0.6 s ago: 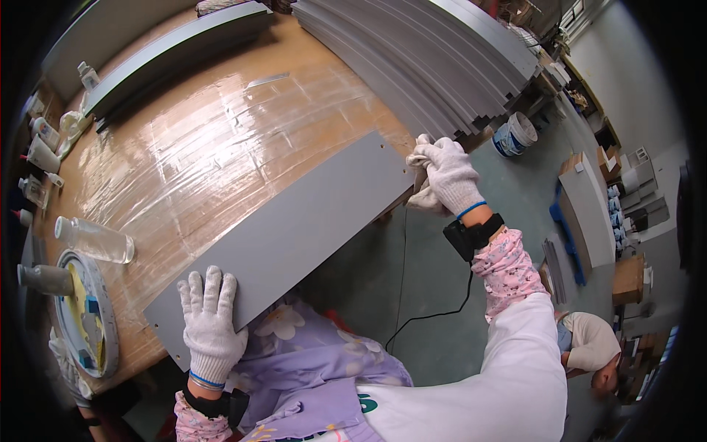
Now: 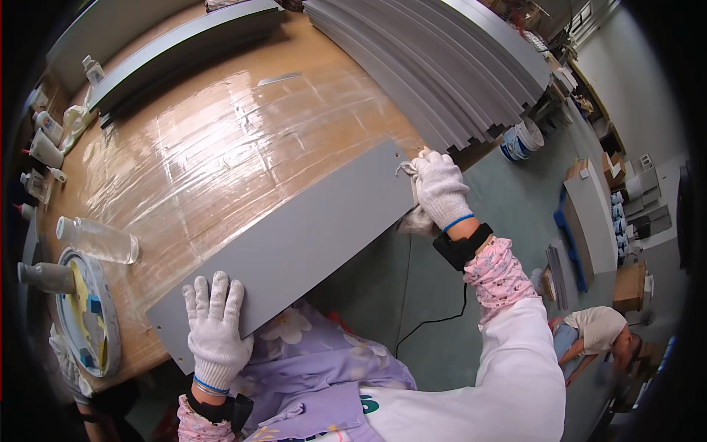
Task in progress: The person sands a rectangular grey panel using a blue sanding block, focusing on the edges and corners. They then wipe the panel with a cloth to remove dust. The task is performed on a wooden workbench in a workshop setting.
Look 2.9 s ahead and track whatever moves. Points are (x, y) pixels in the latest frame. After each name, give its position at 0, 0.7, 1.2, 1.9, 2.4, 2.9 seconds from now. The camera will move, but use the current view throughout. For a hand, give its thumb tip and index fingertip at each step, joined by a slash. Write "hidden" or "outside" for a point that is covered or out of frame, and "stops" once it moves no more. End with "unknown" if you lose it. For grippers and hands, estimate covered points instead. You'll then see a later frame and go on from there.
off-white wiping cloth: (416, 201) (427, 198) (428, 194) (425, 190) (398, 226) (397, 188)
left hand: (242, 332)/(235, 284) (242, 335)/(235, 286) (243, 332)/(238, 286) (240, 333)/(236, 284) (240, 332)/(237, 284) (262, 328)/(242, 278)
right hand: (416, 177)/(417, 168) (426, 182)/(418, 174) (427, 176)/(418, 172) (424, 173)/(417, 169) (393, 220)/(386, 215) (389, 147)/(391, 131)

